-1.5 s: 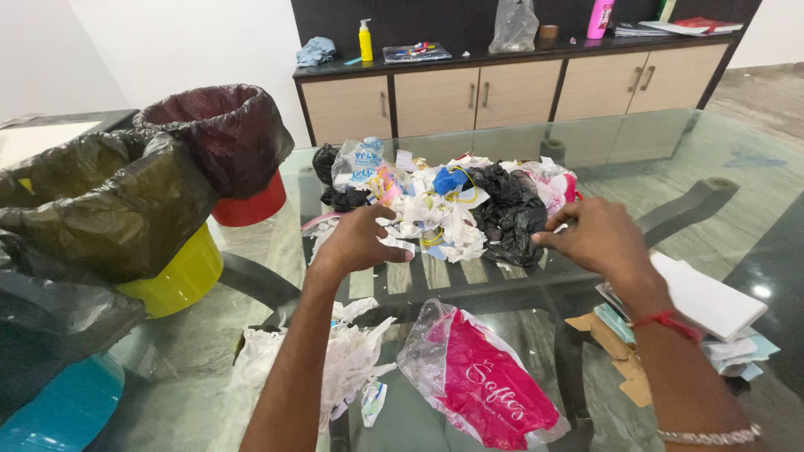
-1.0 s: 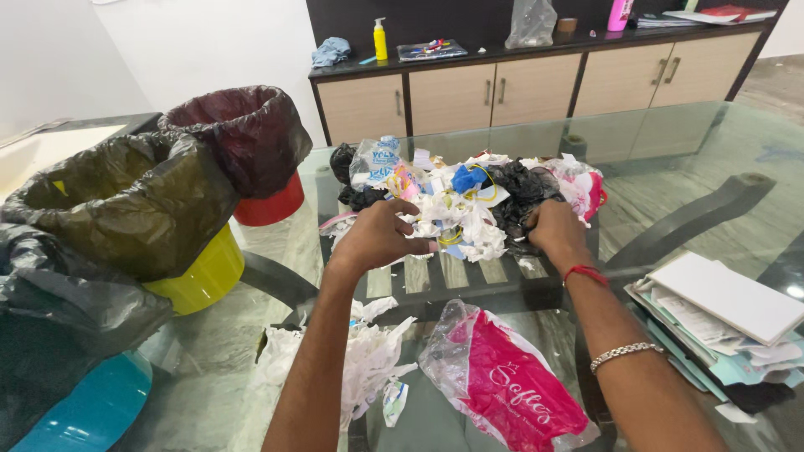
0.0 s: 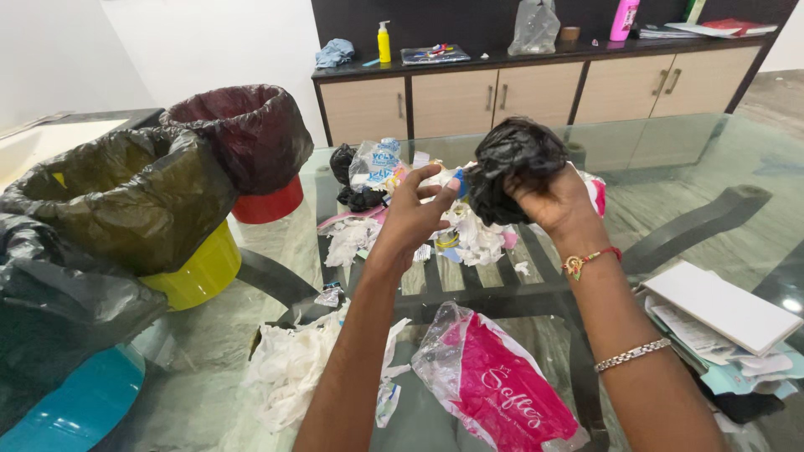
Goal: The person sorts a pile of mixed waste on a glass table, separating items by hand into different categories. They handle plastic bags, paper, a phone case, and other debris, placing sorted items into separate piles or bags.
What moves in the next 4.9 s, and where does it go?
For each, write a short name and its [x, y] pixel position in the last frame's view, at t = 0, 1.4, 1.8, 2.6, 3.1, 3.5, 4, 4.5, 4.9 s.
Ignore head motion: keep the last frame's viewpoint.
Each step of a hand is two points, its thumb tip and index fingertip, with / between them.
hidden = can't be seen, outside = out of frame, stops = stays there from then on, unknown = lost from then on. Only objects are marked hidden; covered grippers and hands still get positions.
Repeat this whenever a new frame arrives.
crumpled black plastic bag: [513, 163] [459, 193] [460, 199] [439, 180] [477, 171] [464, 185] [447, 195] [498, 353] [486, 360]
pink and clear Softes wrapper: [498, 380] [498, 380] [498, 380] [498, 380] [498, 380] [498, 380] [516, 357] [532, 357] [518, 356]
left hand: [458, 186]/[439, 167] [432, 188]/[428, 173] [442, 203]/[454, 186] [424, 208]/[427, 179] [446, 187]/[433, 142] [425, 203]/[432, 174] [408, 203]/[421, 176] [473, 374]/[481, 356] [471, 359]/[463, 328]
right hand: [536, 149]/[527, 143] [473, 202]/[465, 171] [482, 224]/[465, 161] [491, 181]/[511, 153] [490, 189]/[485, 172] [480, 191]/[479, 175] [521, 346]/[492, 308] [505, 321]/[476, 290] [504, 357]/[487, 327]

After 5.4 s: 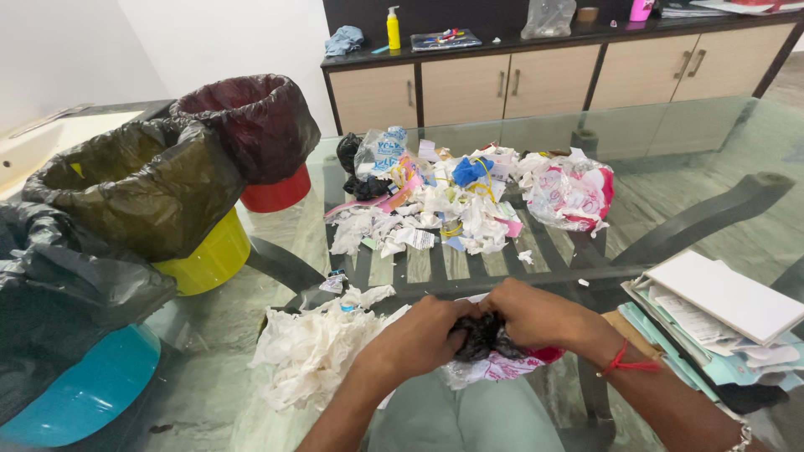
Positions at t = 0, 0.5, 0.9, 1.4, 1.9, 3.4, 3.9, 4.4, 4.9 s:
crumpled black plastic bag: [482, 336] [488, 330] [480, 331] [490, 350] hidden [500, 375] stops
pink and clear Softes wrapper: [505, 359] [510, 348] [506, 344] [492, 322] [496, 341] [502, 331] stops
pink and clear Softes wrapper: [568, 192] [568, 192] [568, 192] [568, 192] [568, 192] [561, 182] [579, 109] [568, 120] [529, 106]
left hand: [458, 334]/[477, 318] [475, 327]/[476, 310] [468, 336]/[466, 276] [473, 327]/[482, 313] [478, 373]/[477, 307] [437, 166]/[406, 143] [433, 179]/[410, 156] [447, 184]/[425, 159] [452, 182]/[414, 140]
right hand: [512, 325]/[487, 322] [511, 329]/[495, 277] [522, 328]/[510, 316] [521, 338]/[508, 325] [505, 366]/[477, 298] [547, 221]/[567, 203] [571, 174]/[613, 133] [573, 168]/[602, 129] [567, 154]/[575, 128]

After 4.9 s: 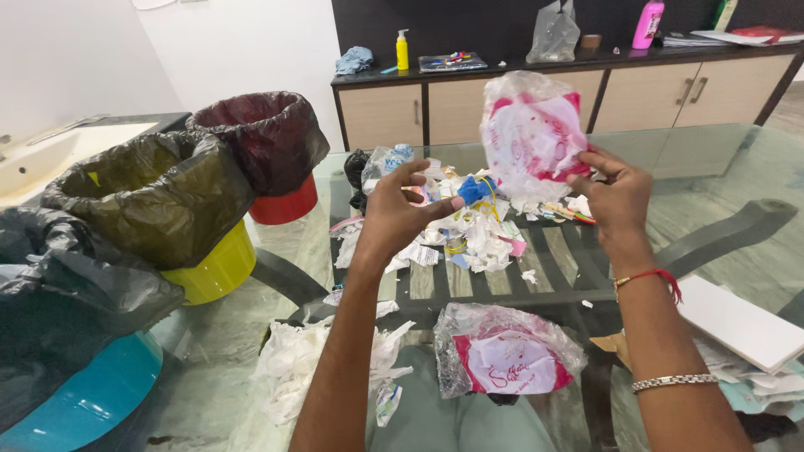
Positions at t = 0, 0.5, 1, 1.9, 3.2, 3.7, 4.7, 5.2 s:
pink and clear Softes wrapper: [507, 352] [507, 352] [507, 352] [507, 352] [507, 352] [507, 352] [488, 384] [490, 382]
pink and clear Softes wrapper: [534, 136] [475, 157] [430, 149] [460, 167] [476, 197] [509, 324] [503, 367] [500, 363]
left hand: [460, 206]/[424, 165] [465, 194]/[457, 190] [411, 181]/[407, 183] [436, 188]/[435, 178] [462, 192]/[435, 157] [417, 272]/[426, 221] [466, 400]/[473, 336] [477, 394]/[450, 358]
right hand: [570, 182]/[578, 157] [500, 199]/[509, 181] [531, 191]/[534, 187] [503, 179]/[502, 154] [510, 225]/[496, 164] [545, 362]/[497, 293] [520, 412]/[477, 327] [513, 402]/[487, 331]

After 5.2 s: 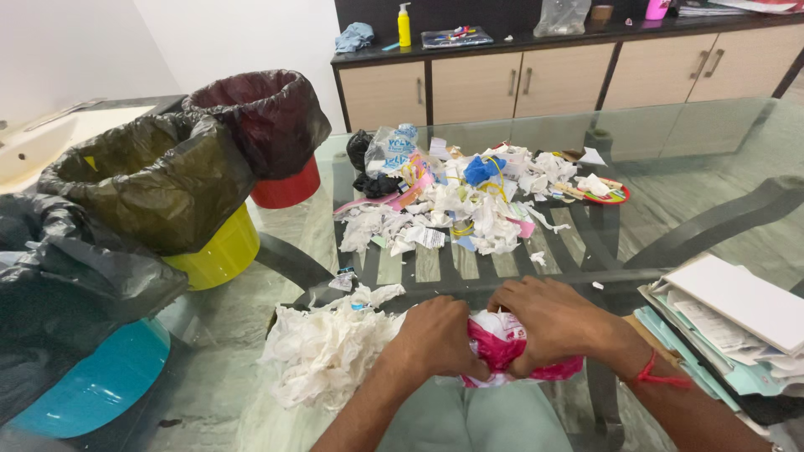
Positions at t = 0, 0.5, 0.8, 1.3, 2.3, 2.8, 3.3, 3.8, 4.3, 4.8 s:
pink and clear Softes wrapper: [495, 360] [494, 334] [486, 309] [495, 304] [494, 303] [501, 332] [507, 356] [508, 371] stops
pink and clear Softes wrapper: [505, 342] [497, 326] [489, 299] [497, 295] [497, 297] [511, 312] [518, 325] [521, 340] [521, 330] [521, 330]
left hand: [482, 372]/[454, 336] [489, 351]/[481, 326] [484, 332]/[474, 271] [477, 313]/[472, 291] [467, 303]/[465, 291] [476, 361]/[480, 270] [502, 360]/[494, 280] [502, 392]/[496, 296] [450, 192]/[444, 188] [434, 175]/[421, 159]
right hand: [518, 380]/[492, 309] [515, 360]/[489, 310] [509, 314]/[505, 291] [494, 328]/[495, 281] [514, 309]/[510, 298] [537, 346]/[505, 282] [548, 376]/[503, 285] [567, 402]/[503, 294] [532, 216]/[535, 192] [502, 247]/[483, 228]

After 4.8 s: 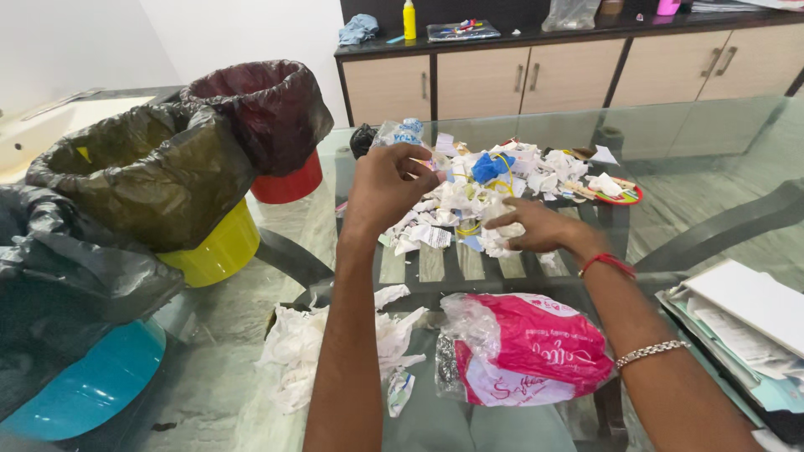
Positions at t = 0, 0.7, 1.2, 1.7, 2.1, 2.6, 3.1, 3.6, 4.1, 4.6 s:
folded white tissue piece: [499, 237] [514, 167] [535, 175] [486, 172] [482, 176] [483, 173] [578, 205] [448, 209] [324, 304] hidden
left hand: [439, 172]/[426, 155] [466, 201]/[454, 180] [475, 210]/[465, 185] [489, 185]/[484, 153] [475, 174]/[475, 160] [476, 176]/[477, 154] [466, 204]/[460, 176] [451, 208]/[448, 188] [329, 296]/[327, 276] [348, 285]/[350, 279]
right hand: [507, 246]/[488, 226] [530, 186]/[528, 156] [544, 178]/[538, 151] [511, 173]/[503, 159] [510, 173]/[501, 160] [504, 174]/[492, 150] [584, 189]/[584, 180] [490, 177]/[488, 168] [515, 244]/[498, 229] [519, 260]/[507, 231]

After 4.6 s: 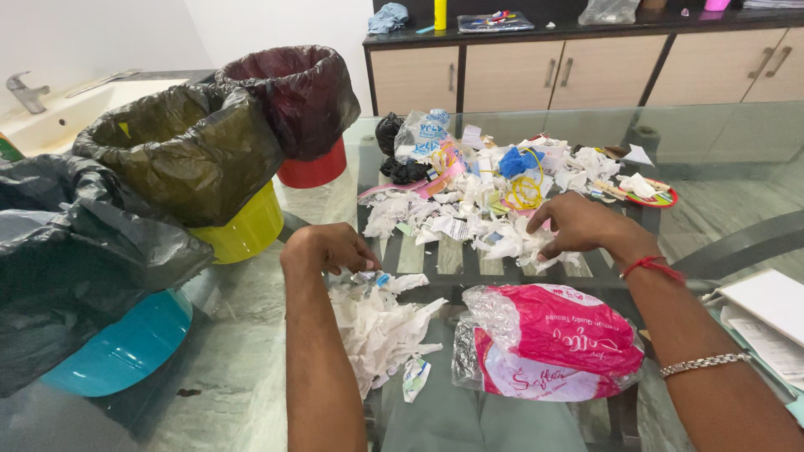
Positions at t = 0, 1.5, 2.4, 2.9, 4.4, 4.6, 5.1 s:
small white tissue scrap: [538, 247] [497, 188] [366, 283] hidden hidden hidden hidden
crumpled white tissue: hidden [501, 246] [501, 246] [501, 246] [533, 212] [502, 220] [490, 174]
left hand: [371, 274]/[373, 269] [502, 183]/[497, 171] [372, 285]/[367, 272] [407, 236]/[396, 205] [452, 240]/[443, 206] [486, 217]/[468, 170] [509, 193]/[514, 172]
right hand: [543, 260]/[532, 231] [522, 182]/[507, 160] [566, 236]/[562, 224] [565, 269]/[555, 246] [560, 220]/[549, 208] [546, 215]/[534, 203] [502, 184]/[493, 159]

